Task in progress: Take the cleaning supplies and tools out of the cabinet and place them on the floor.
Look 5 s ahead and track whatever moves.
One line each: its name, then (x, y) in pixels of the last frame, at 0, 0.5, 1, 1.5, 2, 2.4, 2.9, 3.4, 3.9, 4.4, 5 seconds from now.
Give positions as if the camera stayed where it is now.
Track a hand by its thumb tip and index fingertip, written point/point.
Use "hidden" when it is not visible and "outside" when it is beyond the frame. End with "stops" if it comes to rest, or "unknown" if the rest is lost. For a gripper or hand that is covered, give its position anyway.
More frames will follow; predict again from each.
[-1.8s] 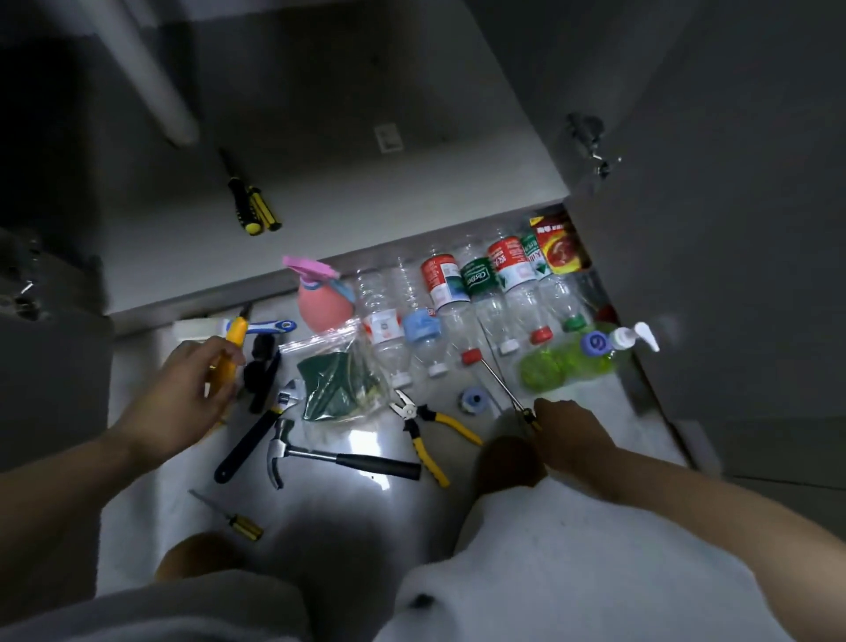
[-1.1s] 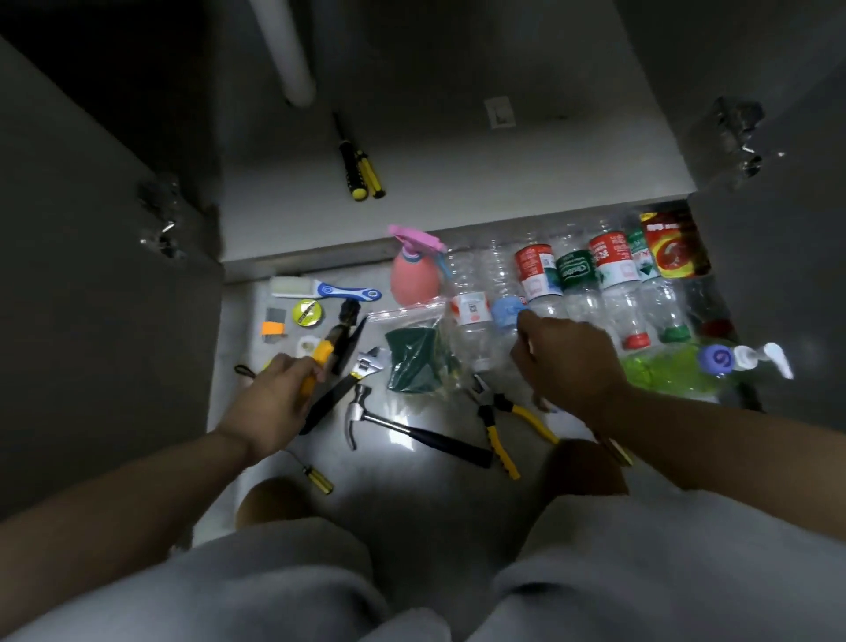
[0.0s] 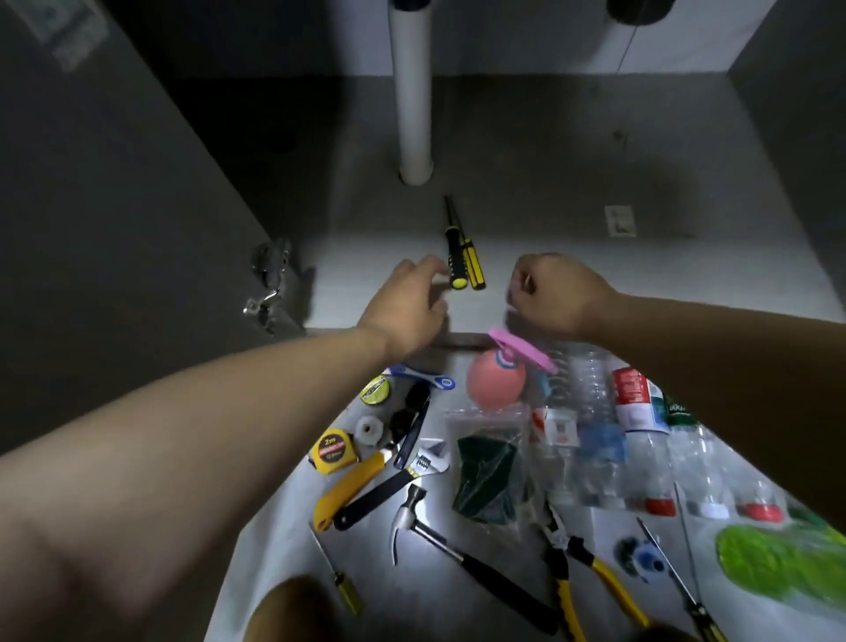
black-handled screwdriver with yellow dots: (453, 248) (459, 237) (394, 280) (335, 432) (342, 491) (374, 518) (381, 528) (398, 563) stops
yellow striped screwdriver: (469, 254) (469, 252) (465, 254) (402, 547) (431, 590) (422, 586) (457, 617) stops
red and yellow battery package: (813, 399) (813, 399) (813, 399) (813, 399) (813, 399) (813, 399) (813, 399) (813, 399) (813, 399) (798, 383) (780, 397)
left hand: (440, 301)/(448, 275) (469, 265)/(448, 264) (401, 329)/(393, 312) (345, 475)/(343, 456) (348, 532)/(341, 514) (374, 566)/(365, 541) (378, 534)/(376, 519) (587, 469)/(576, 461) (597, 478)/(601, 471) (639, 447)/(643, 446) (648, 435)/(656, 439)
right hand: (513, 291)/(516, 295) (474, 267)/(486, 261) (457, 269)/(485, 263) (425, 602)/(439, 586) (462, 599)/(464, 589) (451, 620)/(448, 609) (454, 619)/(474, 614) (774, 422)/(776, 434) (732, 448)/(760, 421) (750, 437)/(780, 393) (811, 441)/(802, 415)

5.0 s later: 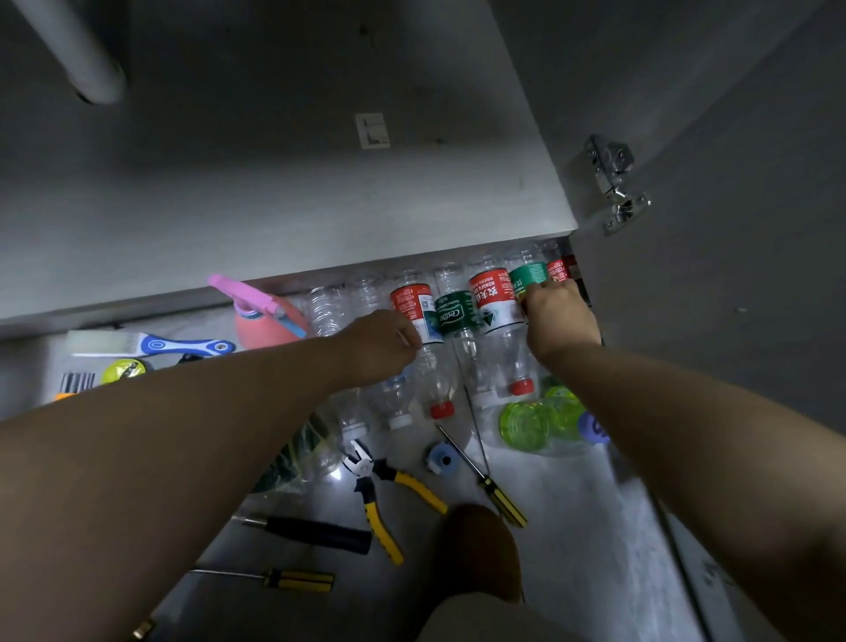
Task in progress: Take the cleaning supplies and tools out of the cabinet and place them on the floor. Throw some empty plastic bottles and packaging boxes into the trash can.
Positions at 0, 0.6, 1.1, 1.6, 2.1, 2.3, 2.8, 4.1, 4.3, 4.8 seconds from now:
red and yellow battery package: (528, 285) (517, 301) (425, 293) (413, 285) (648, 258) outside hidden hidden outside outside
red-label bottle with red cap: (500, 315) (500, 315) (500, 315) (499, 314) outside hidden hidden outside stops
left hand: (413, 348)/(422, 350) (426, 343)/(433, 347) (434, 283)/(433, 284) (420, 275)/(420, 282) (672, 261)/(644, 267) outside outside outside outside outside
right hand: (546, 317)/(541, 297) (534, 316)/(538, 282) (505, 315)/(505, 312) (488, 332)/(516, 318) (788, 285)/(805, 302) outside outside outside outside outside

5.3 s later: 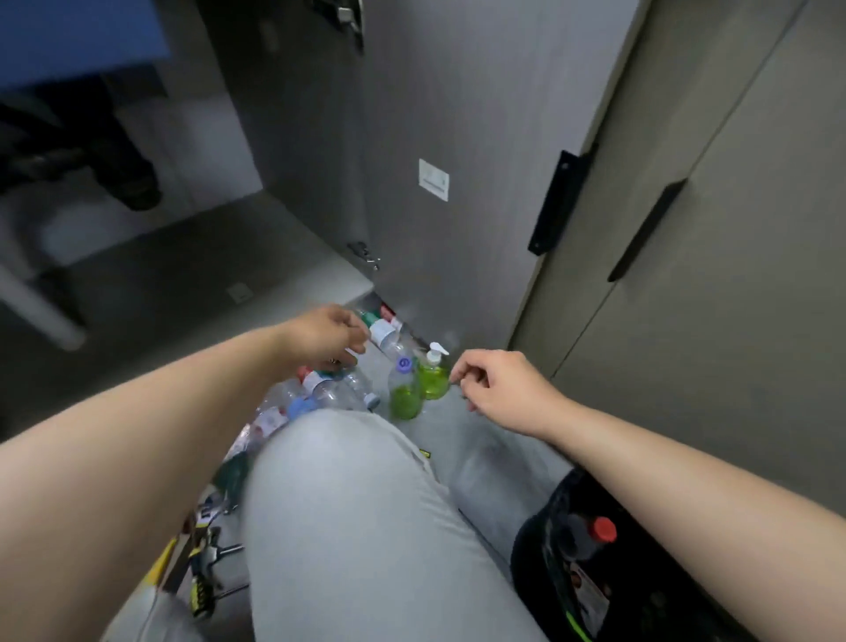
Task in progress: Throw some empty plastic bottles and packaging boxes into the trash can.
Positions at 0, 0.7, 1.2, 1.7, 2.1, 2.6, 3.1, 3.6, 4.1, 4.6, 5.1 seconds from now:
dark green label bottle with white cap: (357, 385) (330, 364) (344, 366) (289, 378) (268, 386) (284, 356) (389, 313) (618, 430) (630, 450) (638, 449) (686, 526)
red-label bottle with red cap: (324, 388) (324, 388) (324, 388) (324, 388) (324, 388) (327, 363) (442, 346) (753, 572) (643, 541) (633, 537) (633, 537)
left hand: (359, 335)/(362, 341) (279, 406)/(285, 403) (306, 395)/(305, 390) (302, 376)/(290, 379) (282, 379)/(276, 388) (286, 348)/(289, 364) (396, 333)/(398, 331) (615, 436)/(584, 409) (612, 436)/(568, 401) (622, 418)/(600, 382) (682, 485)/(692, 436)
right hand: (474, 383)/(454, 389) (335, 385)/(347, 360) (336, 385)/(360, 367) (328, 391)/(320, 380) (322, 393)/(349, 375) (324, 370)/(355, 361) (459, 345)/(474, 326) (739, 509)/(756, 484) (655, 531)/(654, 509) (649, 525)/(648, 494) (665, 440)/(680, 418)

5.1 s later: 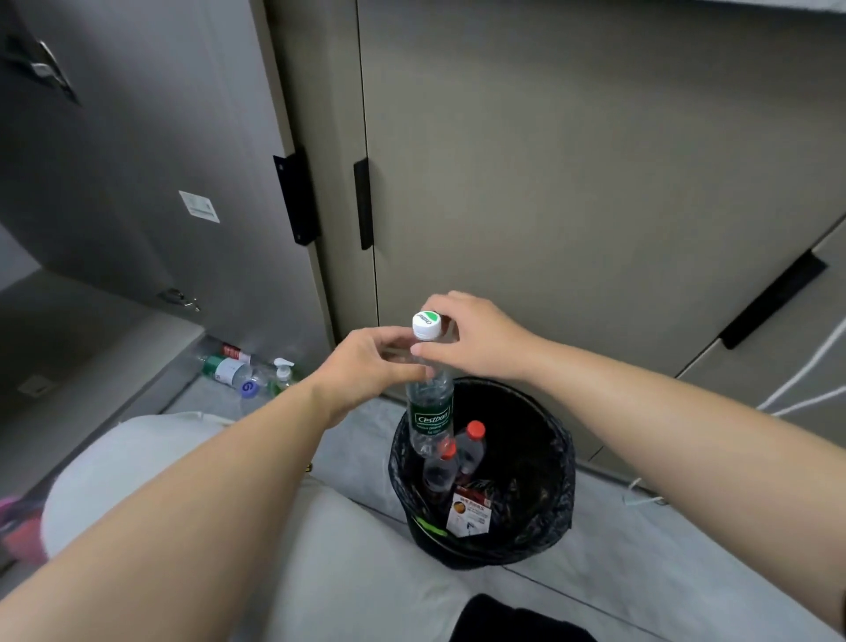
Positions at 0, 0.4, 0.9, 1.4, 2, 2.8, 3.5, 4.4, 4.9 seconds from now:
dark green label bottle with white cap: (430, 397) (501, 454) (494, 471) (502, 453) stops
blue-label clear bottle: (23, 461) (23, 461) (23, 461) (23, 461) (23, 461) (146, 469) (101, 502) (62, 438) (176, 320)
clear bottle with white and red label: (114, 506) (114, 506) (114, 506) (114, 506) (114, 506) (114, 506) (114, 506) (145, 406) (271, 311)
left hand: (434, 374)/(436, 339) (425, 368)/(420, 357) (412, 385)/(404, 375) (388, 383)/(385, 378) (55, 435)/(65, 432) (125, 506)/(124, 503) (144, 490)/(134, 492) (104, 425)/(124, 415) (211, 350)/(205, 315)
right hand: (413, 347)/(423, 329) (496, 414)/(500, 400) (512, 451)/(507, 439) (474, 397)/(473, 386) (209, 394)/(201, 397) (154, 486)/(179, 458) (178, 488)/(169, 489) (130, 422)/(163, 413) (272, 325)/(303, 302)

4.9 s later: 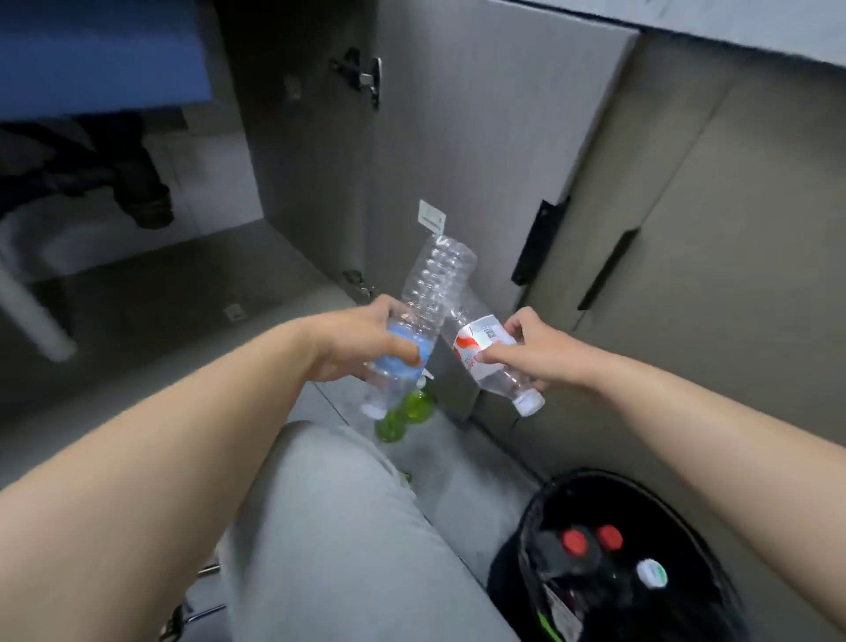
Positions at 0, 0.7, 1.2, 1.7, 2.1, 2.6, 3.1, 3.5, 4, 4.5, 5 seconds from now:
blue-label clear bottle: (416, 328) (584, 439) (595, 444) (595, 445) (647, 503) (660, 634) outside outside stops
clear bottle with white and red label: (485, 344) (614, 621) (554, 595) stops
green and white label bottle with green cap: (369, 358) (369, 358) (369, 358) (369, 358) (369, 358) (369, 358) (369, 358) (369, 358) (369, 358) (367, 359) (335, 380)
left hand: (425, 362)/(421, 324) (579, 441)/(566, 429) (568, 450)/(552, 424) (580, 427)/(558, 388) (611, 464)/(594, 422) (584, 467)/(579, 433) (566, 466)/(561, 441) (527, 430)/(517, 424) (315, 352)/(320, 358) (309, 381)/(315, 376) (326, 386)/(305, 388)
right hand: (480, 358)/(506, 342) (631, 623)/(610, 567) (573, 595)/(546, 569) (601, 460)/(614, 470) (583, 415)/(599, 399) (653, 592)/(638, 568) (667, 634)/(652, 619) (610, 508)/(599, 507) (400, 358)/(399, 365) (361, 372)/(376, 362) (319, 383)/(334, 387)

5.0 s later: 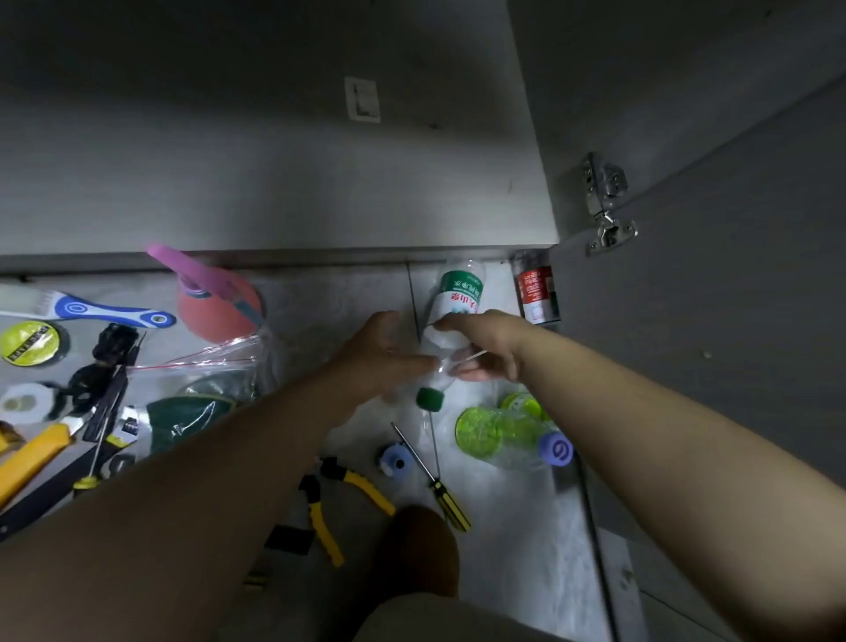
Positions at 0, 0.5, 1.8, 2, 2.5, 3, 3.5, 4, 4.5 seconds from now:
green and white label bottle with green cap: (451, 324) (409, 330) (384, 355) (417, 371) outside outside outside outside hidden
red-label bottle with red cap: (535, 291) (535, 291) (499, 311) (515, 321) hidden hidden outside outside outside
left hand: (446, 360)/(405, 315) (433, 353)/(410, 332) (410, 371)/(389, 361) (446, 390)/(401, 359) outside outside unknown
right hand: (431, 328)/(445, 340) (481, 322)/(512, 297) (480, 306)/(521, 309) (522, 316)/(561, 311) unknown

